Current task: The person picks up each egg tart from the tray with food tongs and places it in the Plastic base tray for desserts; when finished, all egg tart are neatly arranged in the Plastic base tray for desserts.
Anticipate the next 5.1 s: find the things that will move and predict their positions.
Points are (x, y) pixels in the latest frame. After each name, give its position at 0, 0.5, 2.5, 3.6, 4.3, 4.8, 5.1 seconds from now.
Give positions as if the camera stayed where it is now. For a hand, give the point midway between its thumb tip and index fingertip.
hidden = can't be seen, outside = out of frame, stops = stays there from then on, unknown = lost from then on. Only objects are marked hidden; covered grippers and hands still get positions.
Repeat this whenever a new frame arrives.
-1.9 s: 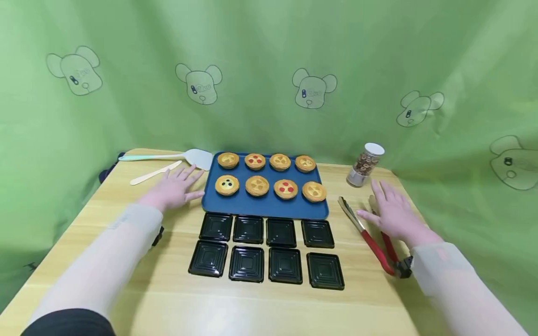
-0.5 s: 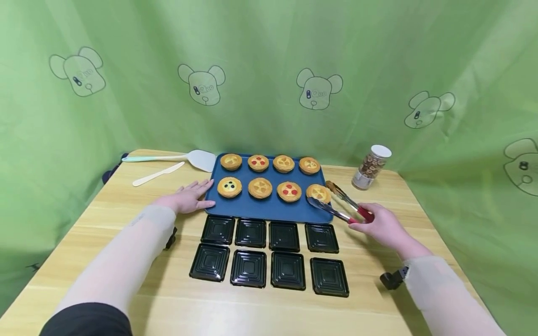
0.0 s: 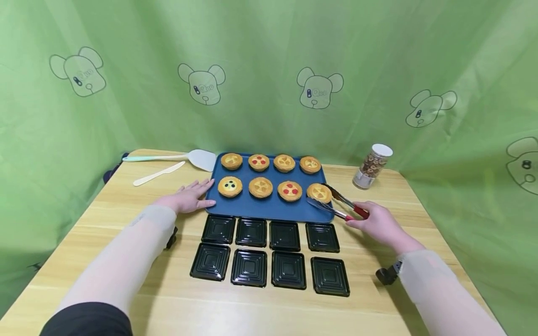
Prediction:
red-handled metal tongs: (343, 206) (351, 206) (368, 233) (316, 199) (321, 204) (316, 234) (316, 240)
egg tart with orange wedges: (319, 193) (324, 192) (321, 237) stops
egg tart with red berries: (290, 190) (290, 190) (290, 190) (290, 191) (288, 194) (284, 227) (284, 233)
right hand: (361, 211) (369, 211) (385, 235) (332, 200) (336, 205) (336, 233) (336, 238)

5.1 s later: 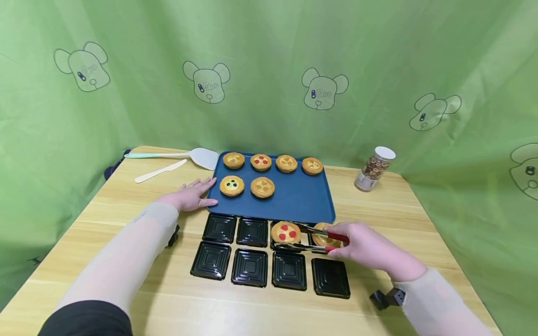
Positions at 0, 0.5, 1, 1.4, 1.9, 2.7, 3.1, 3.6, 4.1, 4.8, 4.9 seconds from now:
red-handled metal tongs: (318, 241) (316, 240) (325, 218) (303, 192) (288, 192) (283, 209) (283, 229) (282, 229) (288, 211) (256, 188) (256, 188)
egg tart with orange wedges: (262, 187) (262, 187) (262, 187) (262, 187) (262, 187) (251, 205) (250, 227) stops
right hand: (338, 240) (336, 238) (339, 219) (318, 193) (305, 193) (301, 208) (301, 226) (300, 227) (302, 208) (274, 188) (273, 189)

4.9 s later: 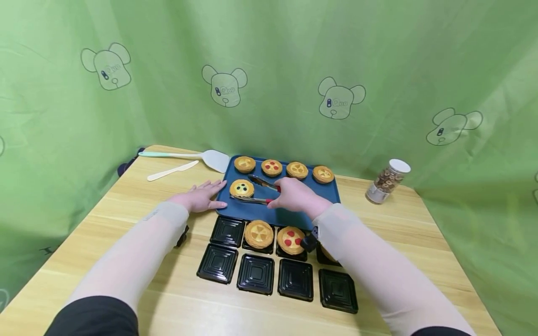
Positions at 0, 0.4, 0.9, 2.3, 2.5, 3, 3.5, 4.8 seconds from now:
red-handled metal tongs: (266, 193) (265, 197) (261, 200) (266, 208) (273, 184) (260, 169) (258, 169) (269, 215)
egg tart with blueberries: (242, 189) (242, 189) (234, 192) (228, 228) stops
egg tart with yellow wedges: (245, 164) (245, 164) (245, 164) (245, 164) (245, 164) (245, 164) (244, 164) (228, 208)
right hand: (283, 195) (281, 198) (278, 199) (282, 206) (290, 185) (280, 171) (277, 177) (284, 215)

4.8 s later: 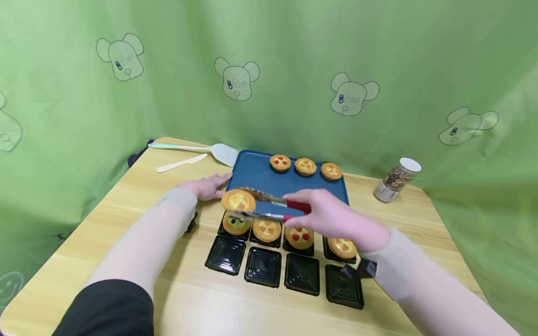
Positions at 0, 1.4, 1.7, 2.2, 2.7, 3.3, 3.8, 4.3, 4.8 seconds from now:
red-handled metal tongs: (280, 210) (267, 260) (275, 239) (304, 168) (297, 166) (292, 169) (292, 168) (308, 213) (307, 266)
egg tart with yellow wedges: (239, 202) (226, 256) stops
egg tart with red berries: (280, 162) (280, 162) (280, 162) (280, 162) (280, 162) (280, 163) (272, 160) (273, 204) (270, 256)
right hand: (294, 210) (283, 258) (290, 236) (321, 172) (315, 173) (310, 176) (308, 170) (325, 215) (325, 265)

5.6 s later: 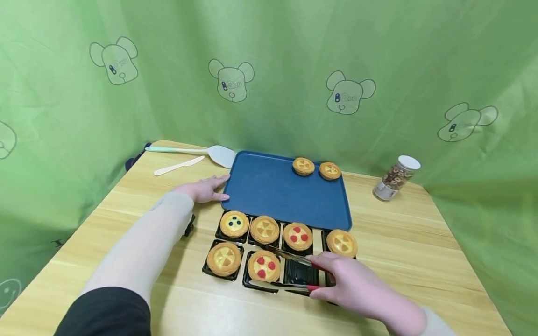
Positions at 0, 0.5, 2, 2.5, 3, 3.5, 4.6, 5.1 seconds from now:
red-handled metal tongs: (301, 273) (327, 201) (316, 175) (323, 172) (363, 213) (370, 287) (378, 284) (370, 190)
egg tart with orange wedges: (303, 166) (303, 166) (301, 164) (300, 158) (318, 191) (317, 256) (304, 273) (304, 273)
right hand: (319, 272) (343, 206) (335, 178) (341, 175) (377, 218) (385, 288) (390, 284) (388, 195)

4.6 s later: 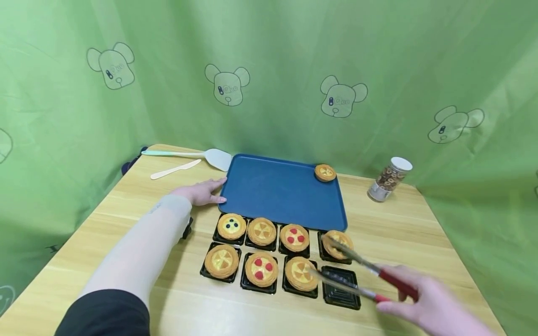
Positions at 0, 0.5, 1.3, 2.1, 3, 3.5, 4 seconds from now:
red-handled metal tongs: (373, 282) (364, 190) (339, 182) (363, 178) (399, 295) (391, 304) (401, 289)
egg tart with orange wedges: (325, 173) (325, 173) (325, 172) (337, 163) (352, 274) (347, 283) (343, 284)
right hand: (385, 281) (382, 195) (355, 193) (378, 182) (418, 297) (407, 306) (420, 289)

